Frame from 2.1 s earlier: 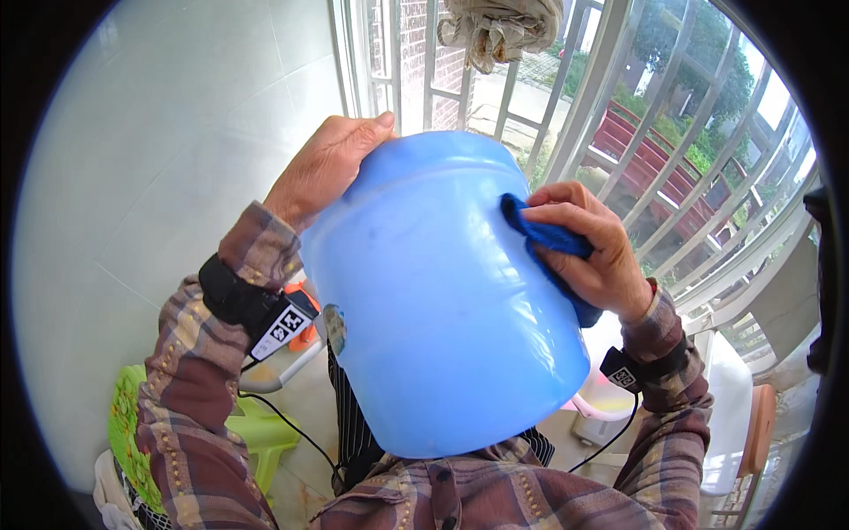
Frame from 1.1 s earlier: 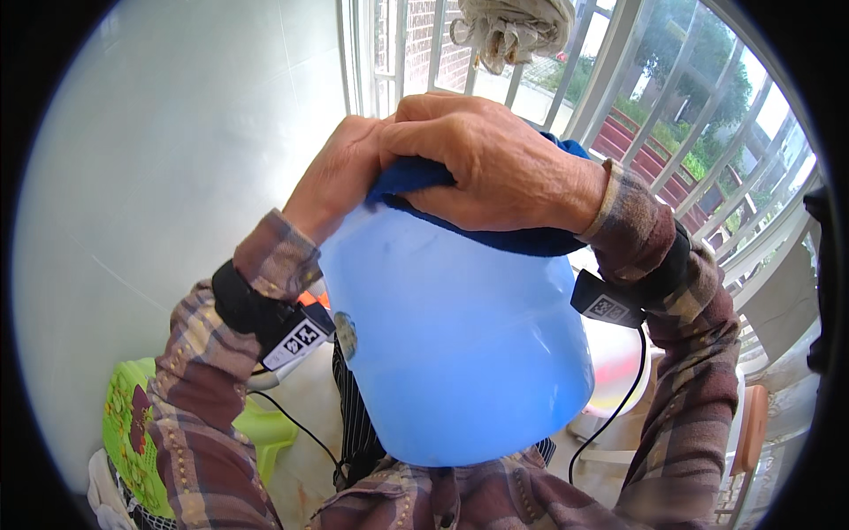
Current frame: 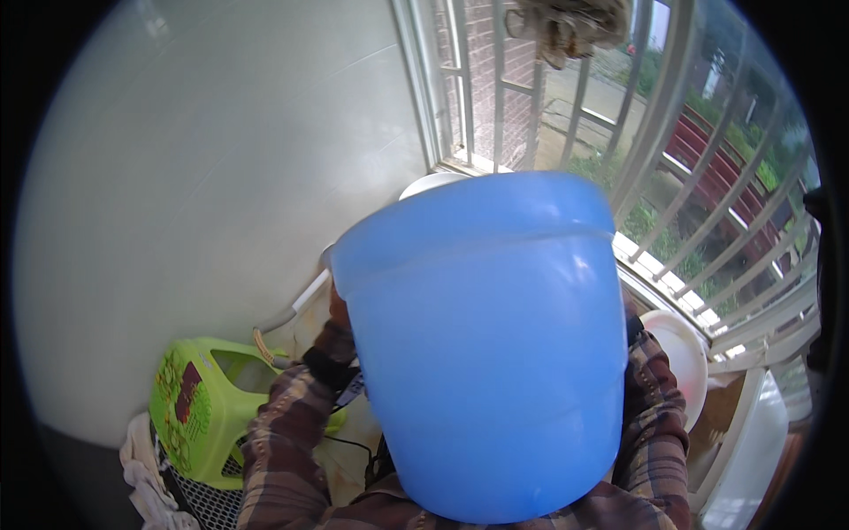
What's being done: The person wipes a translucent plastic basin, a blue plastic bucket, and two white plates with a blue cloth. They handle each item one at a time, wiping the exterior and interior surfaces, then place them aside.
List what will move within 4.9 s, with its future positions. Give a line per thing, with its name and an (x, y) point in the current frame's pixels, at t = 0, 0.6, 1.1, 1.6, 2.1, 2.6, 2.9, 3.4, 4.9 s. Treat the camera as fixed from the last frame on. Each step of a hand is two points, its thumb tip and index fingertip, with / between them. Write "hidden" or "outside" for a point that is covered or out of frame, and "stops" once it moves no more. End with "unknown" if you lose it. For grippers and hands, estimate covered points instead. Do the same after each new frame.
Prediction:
blue plastic bucket: (484, 342) (490, 332) (508, 341) (510, 321) (509, 319) (512, 326) (523, 357) (521, 325) (541, 289)
dark blue cloth: hidden (615, 211) (590, 148) (634, 227) (639, 224) (567, 217) (545, 150) (588, 161) (606, 161)
left hand: (338, 251)/(371, 249) (332, 204)/(357, 259) (377, 177)/(384, 233) (361, 196)/(377, 241) (343, 247)/(377, 266) (340, 240)/(380, 274) (369, 214)/(397, 260) (366, 230)/(384, 283) (372, 316)/(383, 308)
right hand: (584, 226)/(568, 224) (596, 199)/(598, 178) (453, 253)/(438, 239) (615, 209)/(608, 199) (624, 214)/(617, 202) (533, 222)/(520, 200) (408, 292)/(405, 282) (512, 113)/(511, 103) (589, 181)/(570, 149)

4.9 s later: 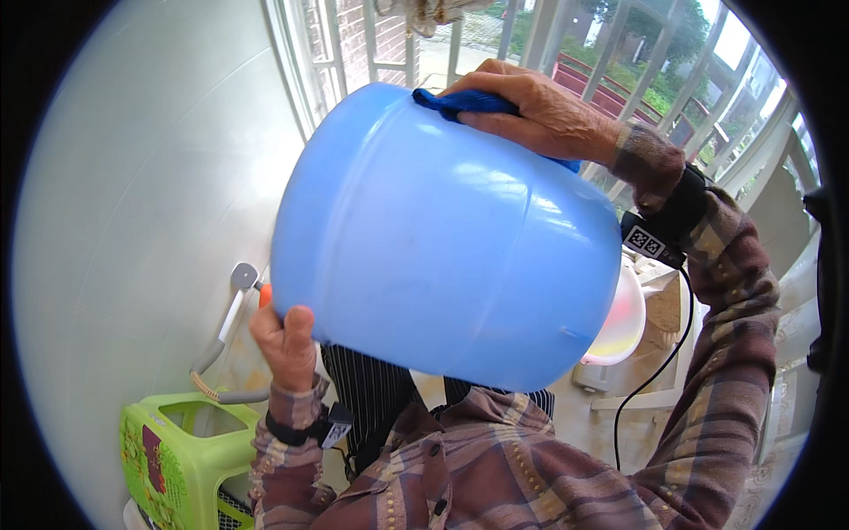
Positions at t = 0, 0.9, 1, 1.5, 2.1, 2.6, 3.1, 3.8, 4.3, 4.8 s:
blue plastic bucket: (444, 241) (440, 271) (439, 272) (436, 270) (441, 272) (441, 285) (423, 277) (401, 269) (429, 233) (414, 223)
dark blue cloth: (478, 106) (548, 210) (548, 198) (599, 243) (578, 194) (523, 244) (526, 168) (527, 199) (469, 185) (499, 142)
left hand: (291, 311)/(301, 304) (274, 312)/(283, 325) (271, 313)/(283, 330) (274, 306)/(283, 324) (270, 284)/(281, 314) (301, 274)/(306, 313) (295, 270)/(303, 308) (302, 204)/(313, 258) (306, 297)/(318, 304) (313, 286)/(326, 295)
right hand: (464, 127)/(441, 104) (544, 245)/(509, 195) (544, 229)/(510, 180) (525, 372)/(506, 354) (575, 210)/(556, 191) (517, 266)/(482, 225) (512, 183)/(484, 160) (461, 330)/(417, 313) (467, 206)/(422, 170) (447, 263)/(404, 233)

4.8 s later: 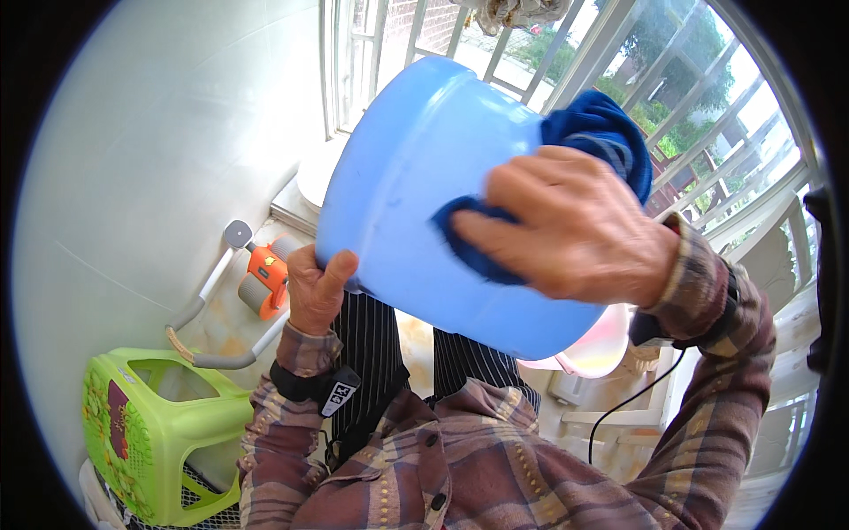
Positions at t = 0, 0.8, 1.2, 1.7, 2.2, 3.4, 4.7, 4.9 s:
blue plastic bucket: (464, 205) (470, 217) (459, 221) (471, 237) (448, 217) (391, 277) (424, 300) (427, 297)
dark blue cloth: (584, 152) (586, 251) (567, 156) (435, 137) (469, 74) (503, 313) (424, 332) (377, 293)
left hand: (352, 248)/(353, 262) (362, 264)/(356, 280) (365, 258)/(361, 276) (373, 279)/(366, 289) (332, 254)/(331, 266) (419, 345)/(392, 345) (361, 256)/(362, 251) (348, 248)/(363, 258)
right hand: (508, 248)/(481, 210) (560, 275)/(534, 240) (459, 249)/(430, 216) (437, 142)/(405, 114) (434, 73)/(418, 42) (497, 275)/(483, 281) (408, 304)/(403, 294) (373, 254)/(376, 250)

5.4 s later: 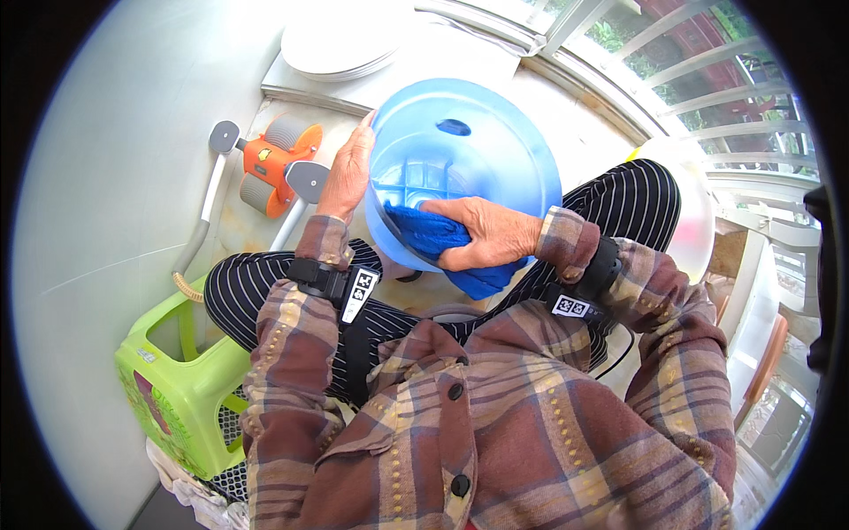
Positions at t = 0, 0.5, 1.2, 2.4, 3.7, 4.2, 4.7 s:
dark blue cloth: (444, 245) (478, 268) (390, 174) (525, 152) (537, 167) (568, 146) (559, 124)
left hand: (365, 127)/(376, 113) (386, 139)/(384, 120) (394, 162)/(380, 126) (395, 167)/(388, 117) (395, 162)/(390, 116) (398, 164)/(393, 114) (401, 166)/(394, 114)
right hand: (443, 258)/(419, 231) (445, 270)/(429, 251) (395, 144)/(395, 157) (497, 186)/(493, 179) (554, 177)/(550, 170) (540, 177)/(537, 171) (526, 150)/(527, 148)

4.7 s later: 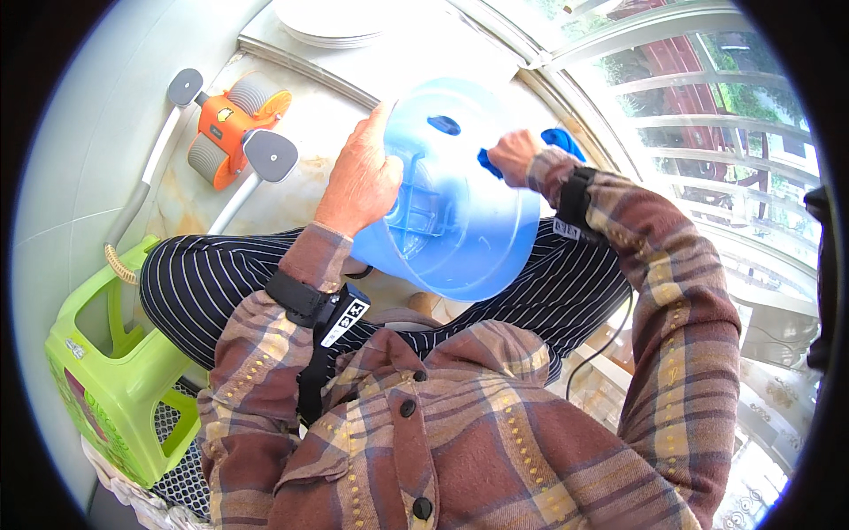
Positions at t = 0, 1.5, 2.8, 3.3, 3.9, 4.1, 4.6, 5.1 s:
blue plastic bucket: (448, 189) (447, 188) (448, 185) (451, 183) (451, 180) (428, 178) (415, 201) (406, 170)
dark blue cloth: (547, 146) (396, 161) (449, 129) (401, 83) (513, 169) (516, 147) (467, 109) (495, 131)
left hand: (384, 158)/(389, 99) (366, 110)/(379, 95) (370, 151)/(371, 99) (365, 158)/(366, 98) (368, 153)/(368, 101) (361, 150)/(350, 122) (412, 77)/(408, 63) (358, 54)/(365, 47)
right hand: (507, 163)/(507, 162) (406, 121)/(397, 118) (466, 87)/(462, 93) (397, 97)/(384, 81) (505, 138)/(514, 135) (504, 115)/(506, 101) (456, 72)/(448, 59) (493, 90)/(499, 91)

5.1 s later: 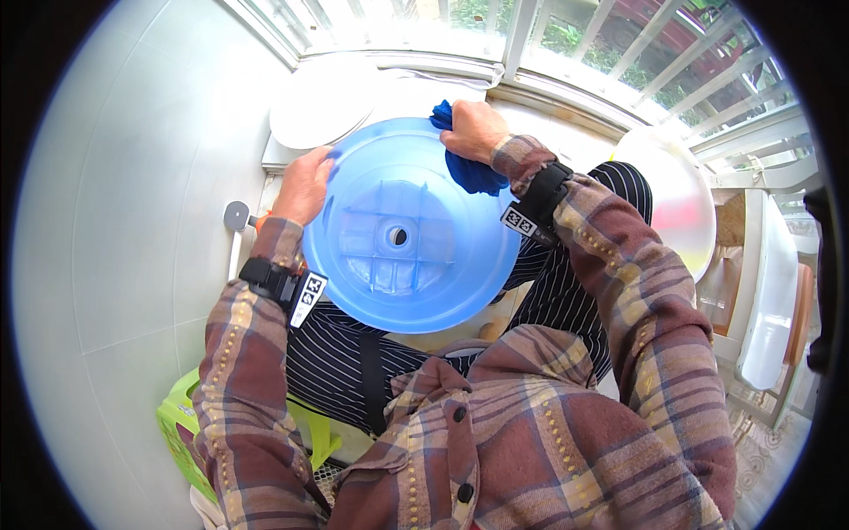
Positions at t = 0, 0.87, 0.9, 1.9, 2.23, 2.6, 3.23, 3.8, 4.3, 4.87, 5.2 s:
blue plastic bucket: (411, 225) (439, 245) (437, 244) (401, 236) (399, 237) (395, 234) (436, 256) (432, 228) (441, 242) (433, 249) (442, 243)
dark blue cloth: (467, 162) (411, 167) (408, 167) (443, 162) (429, 158) (473, 187) (418, 168) (529, 130) (368, 226) (407, 313) (368, 244)
left hand: (332, 159)/(338, 150) (370, 193)/(355, 166) (371, 187)/(357, 164) (349, 156)/(337, 132) (345, 150)/(335, 153) (330, 157)/(324, 157) (371, 170)/(364, 164) (338, 181)/(338, 188) (353, 190)/(346, 207) (377, 161)/(379, 158) (341, 212)/(345, 207)
right hand: (445, 131)/(454, 127) (390, 158)/(380, 149) (388, 159)/(378, 150) (412, 132)/(404, 115) (410, 135)/(411, 120) (455, 150)/(463, 131) (394, 146)/(383, 132) (507, 98)/(513, 95) (360, 207)/(358, 199) (374, 311)/(368, 294) (353, 209)/(361, 206)

